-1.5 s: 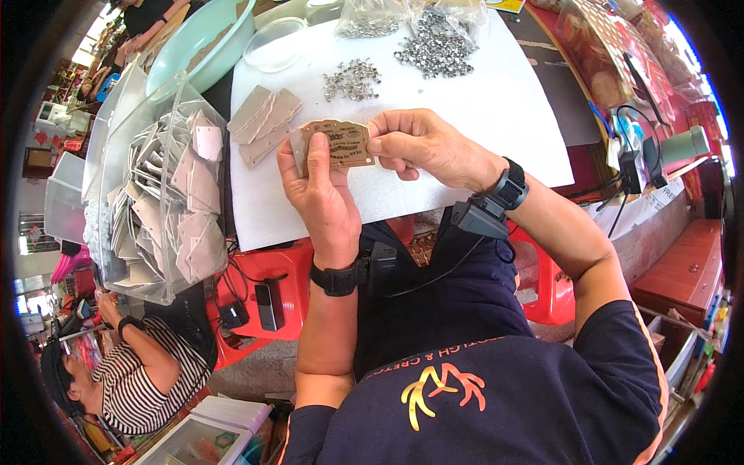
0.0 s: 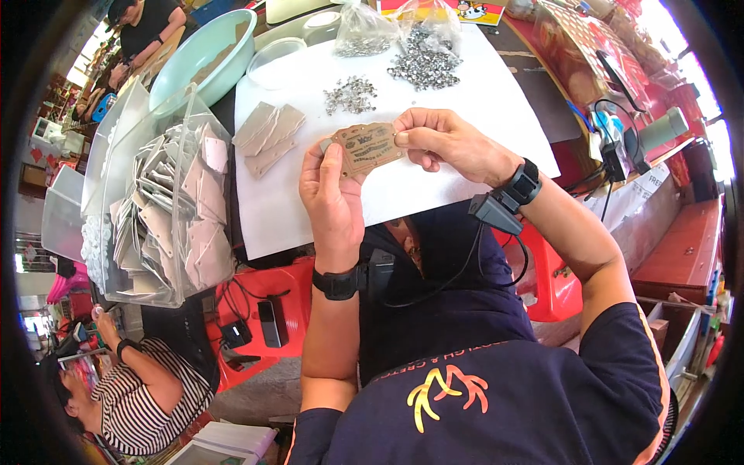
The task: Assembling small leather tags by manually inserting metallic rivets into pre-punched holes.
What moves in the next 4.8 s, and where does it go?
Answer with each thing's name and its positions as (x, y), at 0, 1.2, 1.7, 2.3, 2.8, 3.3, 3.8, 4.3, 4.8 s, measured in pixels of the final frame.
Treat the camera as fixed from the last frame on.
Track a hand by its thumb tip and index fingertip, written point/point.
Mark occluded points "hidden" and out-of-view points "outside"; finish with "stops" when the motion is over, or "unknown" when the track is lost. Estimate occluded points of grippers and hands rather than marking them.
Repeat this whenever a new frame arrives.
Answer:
brown printed leather tag: (365, 148) (382, 156) (385, 154) (401, 158) (399, 159) (395, 154) (405, 153) (407, 160) (502, 118)
left hand: (331, 150)/(334, 136) (353, 152)/(355, 142) (359, 148)/(362, 137) (378, 144)/(381, 136) (377, 145)/(381, 139) (379, 143)/(380, 138) (381, 144)/(379, 139) (384, 145)/(380, 141) (376, 151)/(375, 141)
right hand: (399, 136)/(394, 141) (416, 97)/(415, 96) (414, 104)/(417, 101) (396, 135)/(398, 126) (401, 137)/(402, 131) (397, 138)/(398, 127) (396, 138)/(399, 130) (391, 140)/(397, 135) (499, 94)/(500, 102)

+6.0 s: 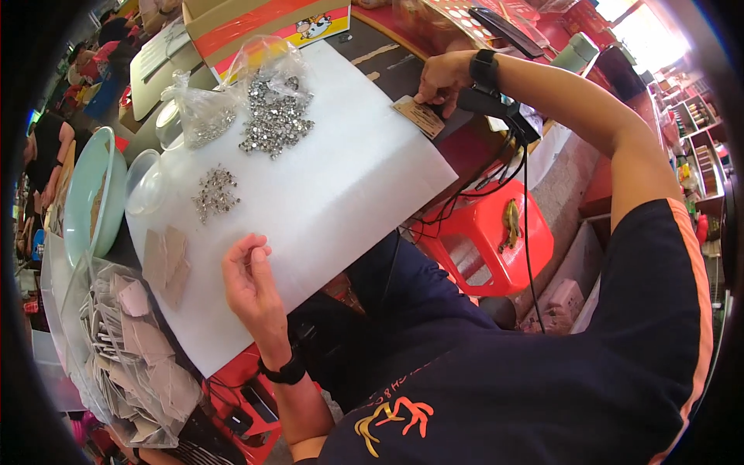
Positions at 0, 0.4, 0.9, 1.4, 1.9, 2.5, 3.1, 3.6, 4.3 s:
brown printed leather tag: (418, 116) (423, 111) (431, 107) (431, 106) (427, 104) (422, 88) (301, 161) (283, 234) (279, 253)
left hand: (258, 251)/(254, 237) (259, 249)/(255, 237) (266, 251)/(265, 240) (267, 251)/(266, 239) (268, 260)/(267, 244) outside/(516, 458) outside (273, 260)/(240, 241) (279, 272)/(263, 283)
right hand: (417, 102)/(426, 104) (421, 95)/(429, 98) (432, 94)/(442, 93) (431, 92)/(438, 93) (430, 113)/(457, 105) (441, 89)/(439, 81) (329, 159)/(322, 142) (314, 228)/(310, 214) (317, 226)/(293, 218)

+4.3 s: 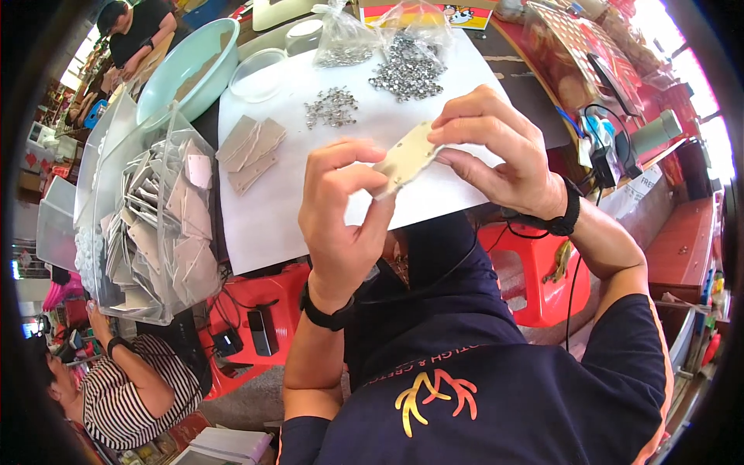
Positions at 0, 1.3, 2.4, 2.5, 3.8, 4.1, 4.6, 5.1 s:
brown printed leather tag: (406, 160) (332, 181) hidden hidden (332, 183) (332, 183) (334, 182) (342, 179)
left hand: (388, 184)/(380, 179) (327, 173)/(329, 160) unknown
right hand: (448, 154)/(439, 133) (363, 165)/(353, 157) (428, 95)/(429, 91) (428, 95)/(429, 91) (422, 119)/(424, 119) (423, 122)/(426, 117) (424, 124)/(428, 118) (392, 138)/(399, 136)

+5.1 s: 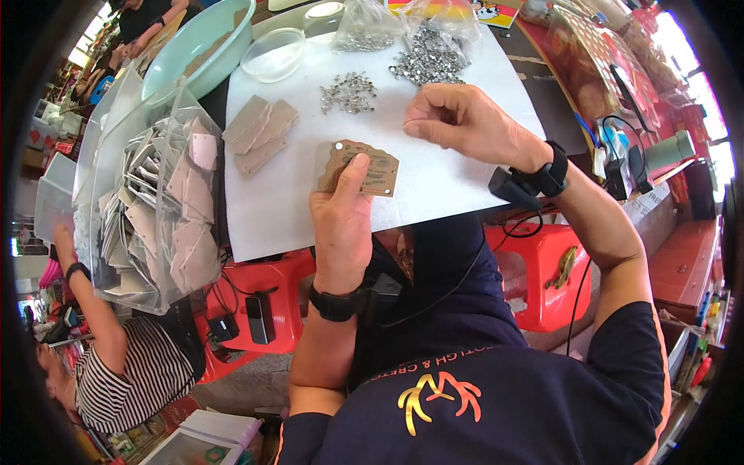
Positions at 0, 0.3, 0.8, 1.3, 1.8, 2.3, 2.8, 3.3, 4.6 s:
brown printed leather tag: (358, 169) (370, 164) (376, 161) (379, 163) (381, 166) (381, 165) (396, 162) (550, 101) (544, 122)
small silver rivet: (338, 145) (355, 141) (366, 138) (373, 139) (379, 144) (378, 145) (383, 141) hidden hidden
small silver rivet: (405, 127) (390, 145) (397, 144) (400, 145) (402, 150) (405, 148) hidden hidden hidden
left hand: (359, 158)/(356, 144) (376, 155)/(377, 145) (386, 152)/(385, 141) (393, 155)/(391, 142) (396, 158)/(390, 145) (397, 157)/(390, 143) (405, 159)/(400, 141) (385, 164)/(380, 147) (388, 172)/(384, 155)
right hand: (414, 130)/(421, 128) (404, 147)/(410, 138) (411, 149)/(415, 140) (411, 151)/(414, 142) (415, 153)/(420, 141) (415, 149)/(412, 135) (423, 152)/(420, 143) (568, 99)/(560, 106) (563, 129)/(562, 131)

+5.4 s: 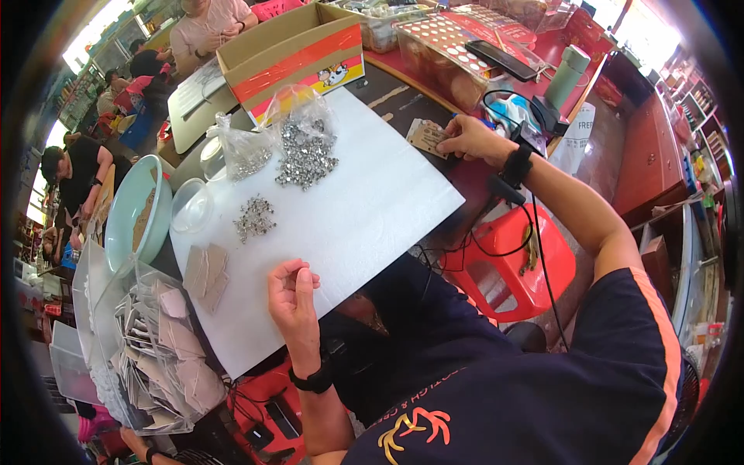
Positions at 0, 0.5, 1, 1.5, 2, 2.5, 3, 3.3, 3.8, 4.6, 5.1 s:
brown printed leather tag: (428, 137) (352, 182) (264, 263) (265, 290) (249, 302) (255, 294) (255, 291) (253, 292) (253, 292) (256, 274) (261, 268)
small silver rivet: hidden hidden (241, 251) (244, 282) (229, 296) (237, 285) (237, 283) (234, 284) (233, 284) (237, 263) (241, 255)
small silver rivet: hidden hidden (264, 243) (265, 273) (249, 287) (257, 279) (257, 277) (254, 277) (254, 277) (259, 256) (262, 247)
left hand: (304, 271)/(300, 261) (342, 247)/(351, 238) (274, 269)/(285, 256) (286, 289)/(288, 278) (272, 300)/(272, 286) (275, 292)/(276, 277) (275, 290)/(275, 276) (274, 291)/(275, 277) (273, 290)/(275, 277) (277, 274)/(278, 258) (282, 264)/(280, 247)
right hand: (439, 150)/(449, 138) (378, 185)/(380, 172) (290, 241)/(285, 232) (289, 269)/(286, 255) (246, 197)/(246, 198) (283, 213)/(282, 209) (286, 216)/(288, 211) (314, 212)/(314, 206) (316, 199)/(320, 198) (297, 240)/(301, 235) (296, 252)/(296, 246)

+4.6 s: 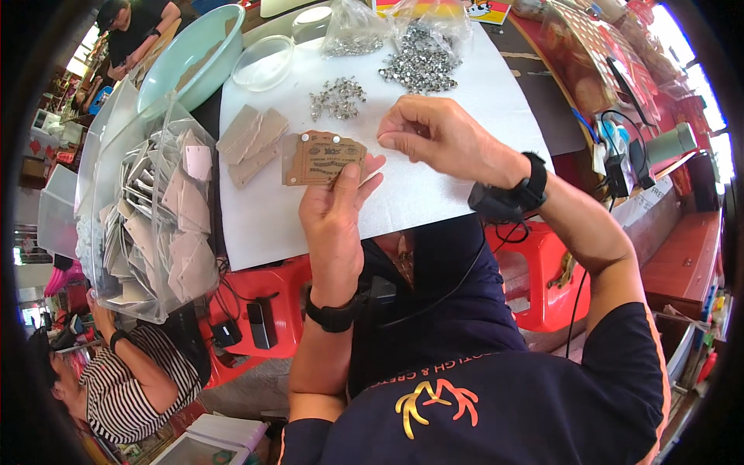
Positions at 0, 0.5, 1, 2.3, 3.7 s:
brown printed leather tag: (323, 158) (333, 154) (335, 154) (346, 154) (547, 117)
small silver rivet: (305, 137) (315, 129) (317, 131) (329, 130) hidden
small silver rivet: (336, 139) (347, 130) (348, 131) (359, 134) hidden
left hand: (350, 168)/(357, 151) (363, 159)/(367, 140) (364, 157)/(369, 141) (374, 164)/(379, 148) (354, 175)/(357, 160)
right hand: (391, 141)/(394, 138) (387, 153)/(388, 146) (387, 155)/(389, 148) (392, 159)/(391, 158) (565, 125)/(565, 129)

